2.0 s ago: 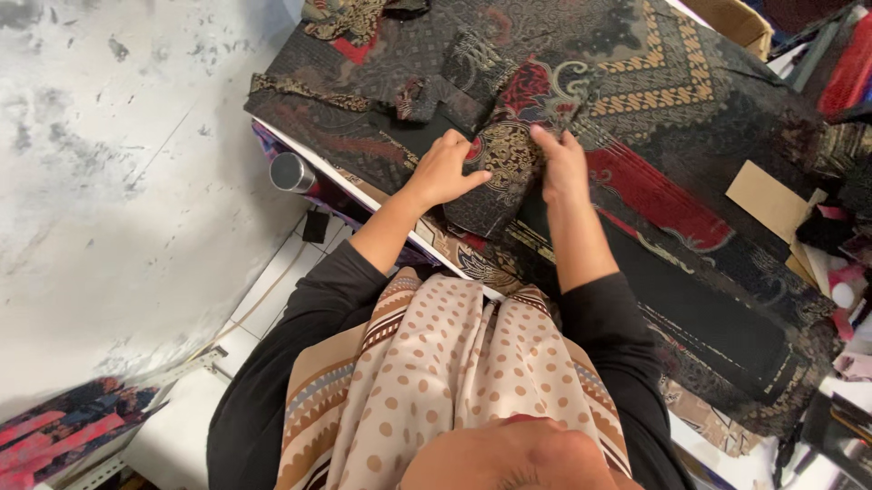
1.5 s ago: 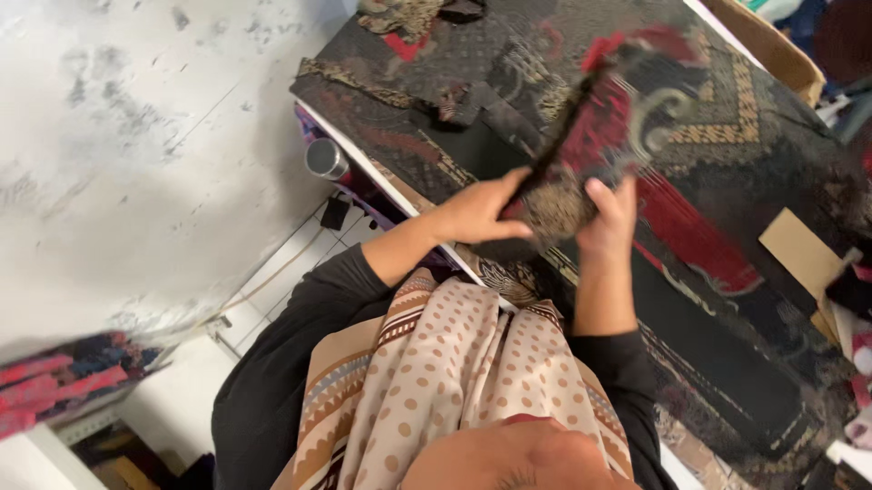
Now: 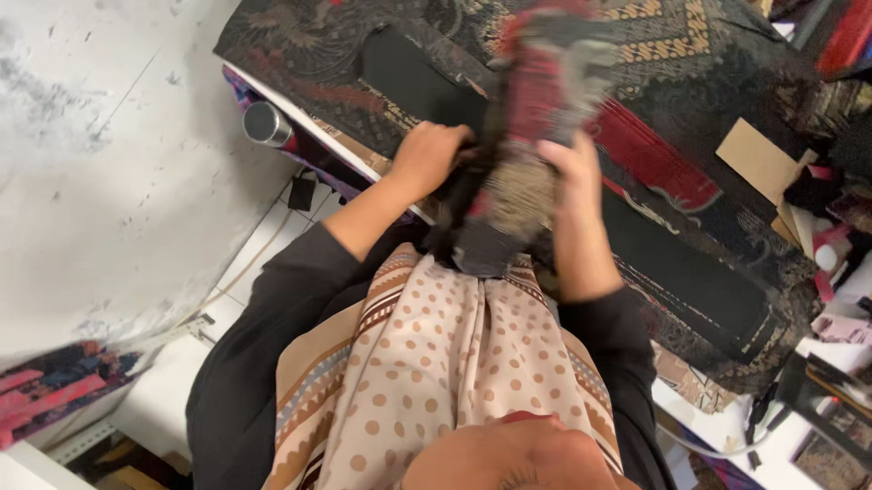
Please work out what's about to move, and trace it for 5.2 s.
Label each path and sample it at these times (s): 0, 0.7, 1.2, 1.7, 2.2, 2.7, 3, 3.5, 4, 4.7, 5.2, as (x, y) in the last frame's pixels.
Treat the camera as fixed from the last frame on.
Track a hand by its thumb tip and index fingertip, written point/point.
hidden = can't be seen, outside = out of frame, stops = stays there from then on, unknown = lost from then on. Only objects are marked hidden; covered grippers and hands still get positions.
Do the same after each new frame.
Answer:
folded batik fabric bundle: (529, 147) (489, 142) stops
narrow batik fabric strip: (461, 152) (443, 162) (442, 159) (465, 157) (492, 156) (497, 152) (477, 166) (474, 157) (478, 159) (489, 141) (469, 141)
left hand: (469, 154)/(462, 142) (410, 177)/(416, 165) (348, 156)/(361, 146) (507, 153)/(522, 143) (485, 164)/(495, 165) (488, 167)/(484, 173) (384, 157)/(383, 164) (438, 192)/(432, 175) (446, 138)/(428, 153) (498, 174)/(495, 153) (469, 135)/(470, 149)
right hand: (547, 150)/(542, 119) (558, 144)/(564, 145) (652, 167)/(666, 146) (509, 153)/(504, 120) (500, 167)/(512, 158) (514, 161)/(519, 156) (542, 176)/(558, 171) (520, 174)/(524, 189) (530, 146)/(529, 148) (497, 165)/(502, 158) (480, 163)/(495, 145)

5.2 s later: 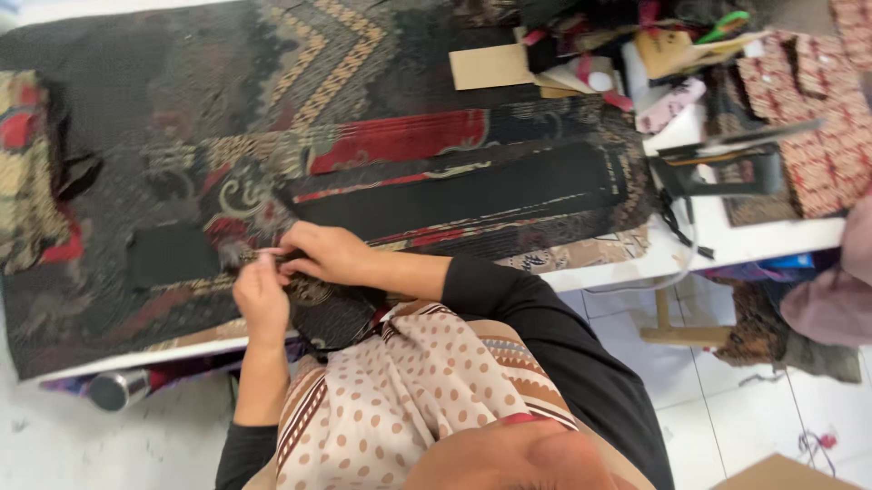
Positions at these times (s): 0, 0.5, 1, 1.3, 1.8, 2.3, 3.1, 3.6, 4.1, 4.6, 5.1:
folded batik fabric bundle: (279, 245) (279, 245) (279, 245) (277, 251) (238, 245) (147, 248) (144, 272) stops
narrow batik fabric strip: (277, 255) (276, 270) (294, 260) (296, 250) (265, 247) (164, 243) (162, 265) stops
small white paper label: hidden hidden hidden hidden (629, 87) (594, 85) (288, 294) (317, 278) (368, 260) (364, 269) (335, 239)
black thread snips: hidden hidden hidden hidden hidden hidden hidden (515, 168) (389, 250) (386, 255) (618, 99)
left hand: (267, 254)/(283, 259) (266, 270)/(265, 270) (274, 277)/(258, 276) (276, 280)/(233, 267) (249, 285)/(226, 268) (180, 257)/(160, 238) (267, 260)/(275, 259) (312, 261)/(296, 232) (360, 247)/(357, 243) (355, 255)/(351, 251) (320, 241)/(309, 212)
right hand: (290, 268)/(286, 247) (289, 268)/(284, 268) (325, 246)/(331, 225) (569, 73)/(572, 67) (634, 97)/(645, 94) (598, 98)/(596, 101) (620, 86)/(620, 90) (531, 168)/(531, 157) (405, 263)/(399, 260) (400, 261)/(394, 259) (615, 110)/(633, 97)

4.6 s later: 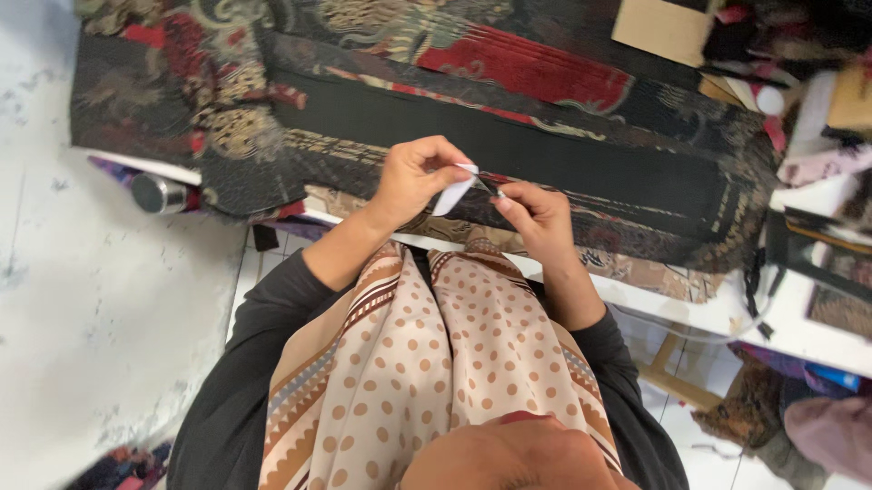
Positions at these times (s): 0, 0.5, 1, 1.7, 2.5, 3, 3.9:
small white paper label: (455, 191) (430, 147) (443, 142) stops
black thread snips: (489, 186) (798, 124) hidden hidden hidden hidden hidden
thin black pen: (740, 76) (740, 76) (797, 88) outside (560, 152) (479, 177) (471, 156)
left hand: (464, 174)/(462, 168) (421, 143)/(424, 107) (441, 136)/(448, 97) (414, 158)/(416, 141) (471, 176)/(480, 154) (460, 198)/(466, 208) (403, 159)/(407, 137)
right hand: (500, 199)/(495, 195) (786, 136)/(817, 130) (757, 86)/(755, 85) (856, 102)/(846, 100) (554, 146)/(547, 153) (458, 192)/(461, 182) (456, 164)/(452, 141)

